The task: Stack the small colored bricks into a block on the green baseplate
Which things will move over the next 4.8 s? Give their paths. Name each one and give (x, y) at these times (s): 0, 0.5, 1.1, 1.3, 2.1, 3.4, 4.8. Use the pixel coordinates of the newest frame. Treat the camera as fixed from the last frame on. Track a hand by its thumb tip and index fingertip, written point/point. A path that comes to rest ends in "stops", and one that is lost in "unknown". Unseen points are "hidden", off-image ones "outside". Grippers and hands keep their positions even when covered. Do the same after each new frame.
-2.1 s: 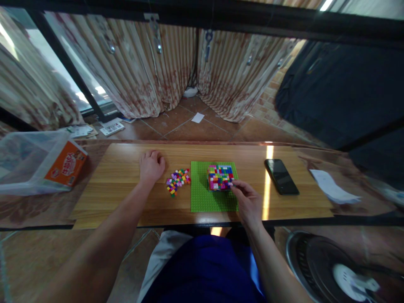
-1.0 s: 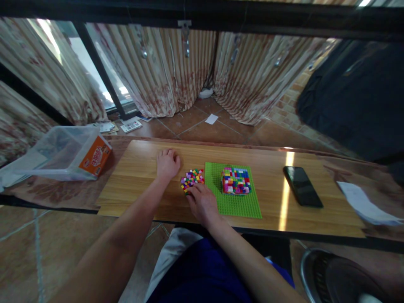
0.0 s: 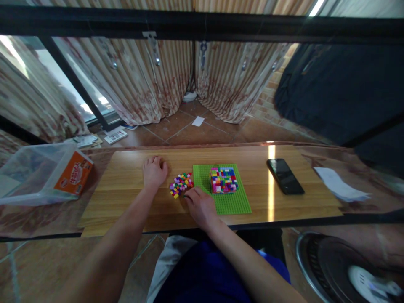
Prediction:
small pale brick: hidden hidden hidden (201, 194) (233, 187) stops
right hand: (186, 198)/(184, 199) (188, 196)/(187, 198) (192, 195)/(188, 196) (204, 196)/(198, 196) (236, 190)/(231, 187) (233, 190)/(231, 188) (236, 191)/(231, 188)

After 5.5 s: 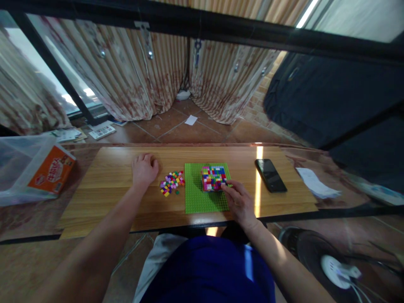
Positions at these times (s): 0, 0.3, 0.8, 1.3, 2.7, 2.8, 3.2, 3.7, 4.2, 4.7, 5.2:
small dark green brick: (177, 193) (177, 193) (177, 193) (177, 195) (221, 184) (221, 184) (221, 184) hidden hidden hidden hidden
left hand: (156, 161)/(155, 157) (156, 161)/(155, 156) (156, 161)/(155, 157) (155, 161)/(155, 157) (156, 161)/(155, 157) (155, 161)/(155, 157) (156, 160)/(154, 156) (151, 159)/(152, 156) (163, 198)/(162, 196) (170, 193)/(169, 188) (169, 192)/(166, 186)
right hand: (226, 191)/(220, 187) (232, 189)/(227, 183) (186, 198)/(181, 195) (179, 196)/(176, 198) (221, 186)/(221, 184) (222, 186)/(221, 184) (222, 185)/(221, 184) (226, 186)/(226, 179) (241, 184)/(239, 182) (241, 186)/(238, 185) (241, 186)/(238, 185)

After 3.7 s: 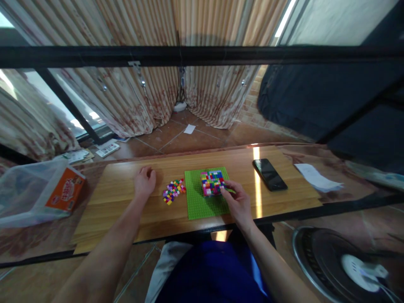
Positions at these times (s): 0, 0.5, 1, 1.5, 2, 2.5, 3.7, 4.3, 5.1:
left hand: (153, 171)/(153, 168) (167, 206)/(165, 204) (173, 201)/(171, 197) (172, 200)/(169, 195) (167, 199)/(170, 196) (170, 199)/(173, 196) (171, 198)/(172, 197) (171, 197)/(172, 198) (173, 195)/(174, 192)
right hand: (224, 188)/(224, 182) (240, 186)/(238, 184) (241, 187)/(238, 187) stops

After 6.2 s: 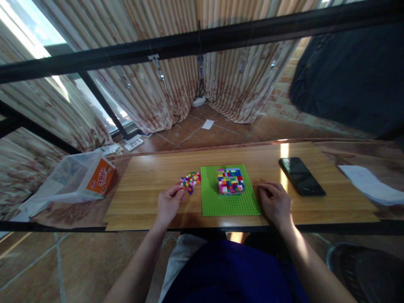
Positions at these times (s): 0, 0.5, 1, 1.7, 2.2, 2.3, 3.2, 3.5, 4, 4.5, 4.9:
small lavender brick: hidden hidden hidden (182, 180) (181, 181) (187, 185) (194, 183) (195, 185) (196, 188) stops
left hand: (184, 190)/(185, 188) (187, 188)/(185, 185) (176, 184)/(177, 178) (182, 182)/(183, 182) (185, 183)/(184, 183) (187, 185)/(187, 185) (196, 185)/(197, 186) (198, 187)/(198, 188) (194, 190)/(194, 182) (179, 192)/(181, 186) (181, 190)/(182, 186)

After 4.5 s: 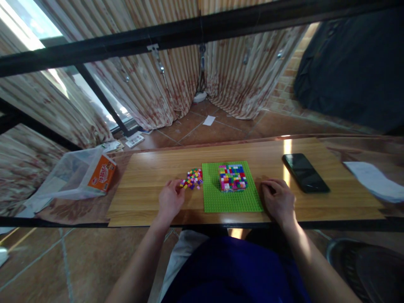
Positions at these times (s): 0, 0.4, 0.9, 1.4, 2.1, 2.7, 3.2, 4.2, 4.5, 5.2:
small pink brick: hidden (182, 184) (182, 184) (183, 180) (185, 178) (186, 178) (187, 177) (234, 179) (234, 179) hidden
left hand: (181, 189)/(182, 183) (182, 187)/(184, 183) (181, 185)/(182, 183) (182, 180)/(184, 180) (184, 181)/(188, 179) (184, 183)/(189, 179) (188, 181)/(191, 179) (233, 180)/(235, 181) (233, 180)/(234, 180) (234, 186)/(237, 182)

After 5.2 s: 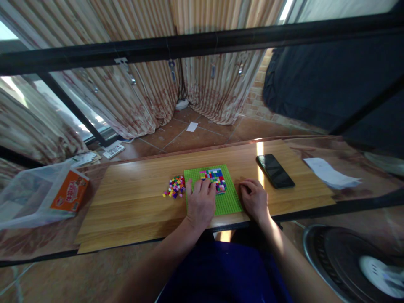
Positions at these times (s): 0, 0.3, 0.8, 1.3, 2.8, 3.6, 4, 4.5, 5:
left hand: (214, 190)/(217, 187) (214, 191)/(217, 187) (182, 196)/(183, 189) (183, 191)/(185, 190) (213, 188)/(215, 189) (215, 187)/(216, 190) (177, 195)/(181, 193) (177, 199)/(179, 194) (174, 198)/(176, 195)

